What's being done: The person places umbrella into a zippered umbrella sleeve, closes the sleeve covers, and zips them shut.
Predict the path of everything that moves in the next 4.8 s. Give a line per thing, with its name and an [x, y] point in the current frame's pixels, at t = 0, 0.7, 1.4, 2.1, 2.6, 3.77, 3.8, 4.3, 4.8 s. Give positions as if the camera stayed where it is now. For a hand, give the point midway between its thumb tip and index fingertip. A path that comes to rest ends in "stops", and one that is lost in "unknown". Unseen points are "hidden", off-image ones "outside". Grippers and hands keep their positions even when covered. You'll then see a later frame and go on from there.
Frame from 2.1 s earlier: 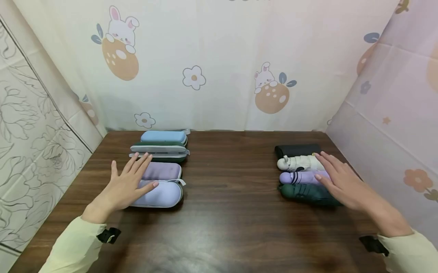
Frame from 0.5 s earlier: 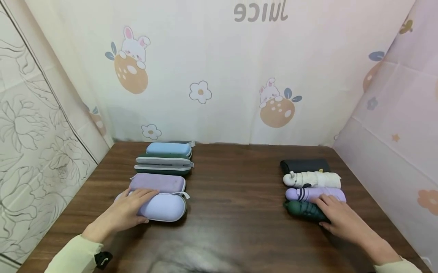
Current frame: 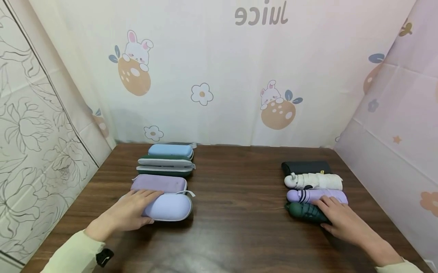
pale lavender rounded zip case: [162, 207] [184, 203] [215, 205] [223, 206] [223, 206] [225, 207] [225, 207] [229, 207] [231, 207]
dark green folded umbrella: [318, 213] [318, 213] [318, 213] [318, 213] [319, 213] [288, 207] [286, 207] [271, 209] [257, 211]
left hand: [164, 208] [192, 200] [225, 201] [235, 200] [235, 196] [237, 195] [237, 195] [241, 196] [242, 194]
right hand: [324, 216] [324, 216] [324, 216] [324, 216] [324, 215] [291, 209] [290, 209] [276, 209] [260, 210]

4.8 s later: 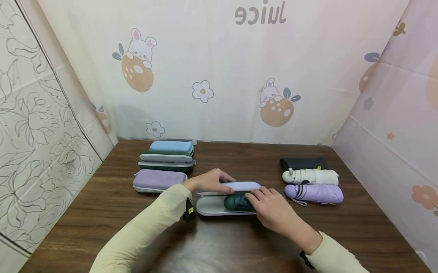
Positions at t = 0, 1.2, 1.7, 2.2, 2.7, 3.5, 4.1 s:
dark green folded umbrella: [255, 203] [234, 207] [234, 207] [234, 209] [234, 209] hidden hidden
left hand: [241, 188] [245, 189] [245, 189] [245, 190] [246, 198] [239, 207] [214, 196]
right hand: [258, 203] [236, 205] [239, 208] [267, 189] [254, 191] [248, 205] [248, 205]

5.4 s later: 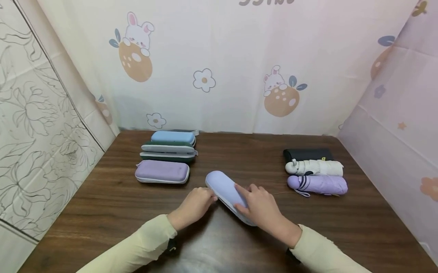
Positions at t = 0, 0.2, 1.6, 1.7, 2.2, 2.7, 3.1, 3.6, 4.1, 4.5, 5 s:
pale lavender rounded zip case: [233, 197] [233, 199] [224, 205] [225, 203] [232, 195] [234, 196] [234, 196] [238, 200] [238, 190] [237, 160] [238, 127]
left hand: [221, 201] [228, 203] [208, 201] [204, 201] [201, 199] [212, 205] [212, 201] [219, 195] [219, 187] [218, 158] [220, 127]
right hand: [242, 196] [240, 196] [238, 199] [238, 198] [246, 196] [247, 198] [248, 197] [264, 205] [266, 192] [269, 161] [271, 127]

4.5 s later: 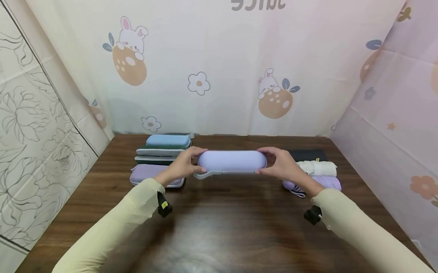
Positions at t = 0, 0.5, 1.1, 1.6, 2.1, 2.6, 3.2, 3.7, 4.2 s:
pale lavender rounded zip case: [232, 162] [233, 130] [231, 130] [230, 141] stops
left hand: [213, 161] [215, 129] [217, 129] [218, 139] [218, 140] [216, 133] [177, 145] [159, 179] [159, 177]
right hand: [264, 163] [265, 129] [260, 130] [257, 139] [257, 141] [260, 141] [274, 142] [302, 166] [317, 188]

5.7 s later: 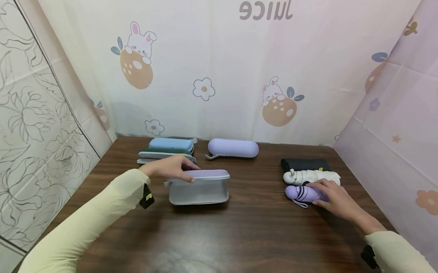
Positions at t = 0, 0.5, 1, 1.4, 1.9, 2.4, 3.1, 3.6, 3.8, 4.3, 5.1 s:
mauve rectangular zip case: [199, 187] [224, 191] [226, 193] [226, 192] [226, 192] [226, 191] [228, 191] stops
lilac folded umbrella: [314, 194] [314, 194] [314, 194] [314, 194] [309, 193] [283, 190] [255, 192] [240, 195] [235, 196] [231, 198] [231, 201]
left hand: [204, 177] [228, 179] [230, 182] [229, 182] [230, 181] [231, 180] [233, 179] stops
right hand: [318, 195] [319, 196] [319, 195] [319, 196] [313, 194] [288, 191] [258, 192] [244, 194] [239, 195] [234, 197] [252, 181]

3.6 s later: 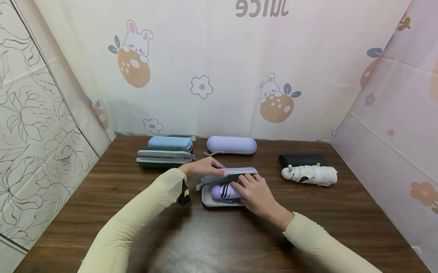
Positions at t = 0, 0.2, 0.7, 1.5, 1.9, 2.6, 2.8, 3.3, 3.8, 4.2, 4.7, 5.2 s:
lilac folded umbrella: [238, 191] [234, 192] [230, 193] [229, 196] [229, 196] [229, 196] hidden hidden hidden hidden hidden hidden
left hand: [233, 175] [234, 175] [234, 176] [234, 177] [234, 180] [233, 189] [231, 192] [226, 194] [216, 187] [204, 187] [212, 185] [226, 186]
right hand: [242, 190] [238, 191] [233, 194] [250, 177] [252, 175] [252, 189] [252, 191] [250, 194] stops

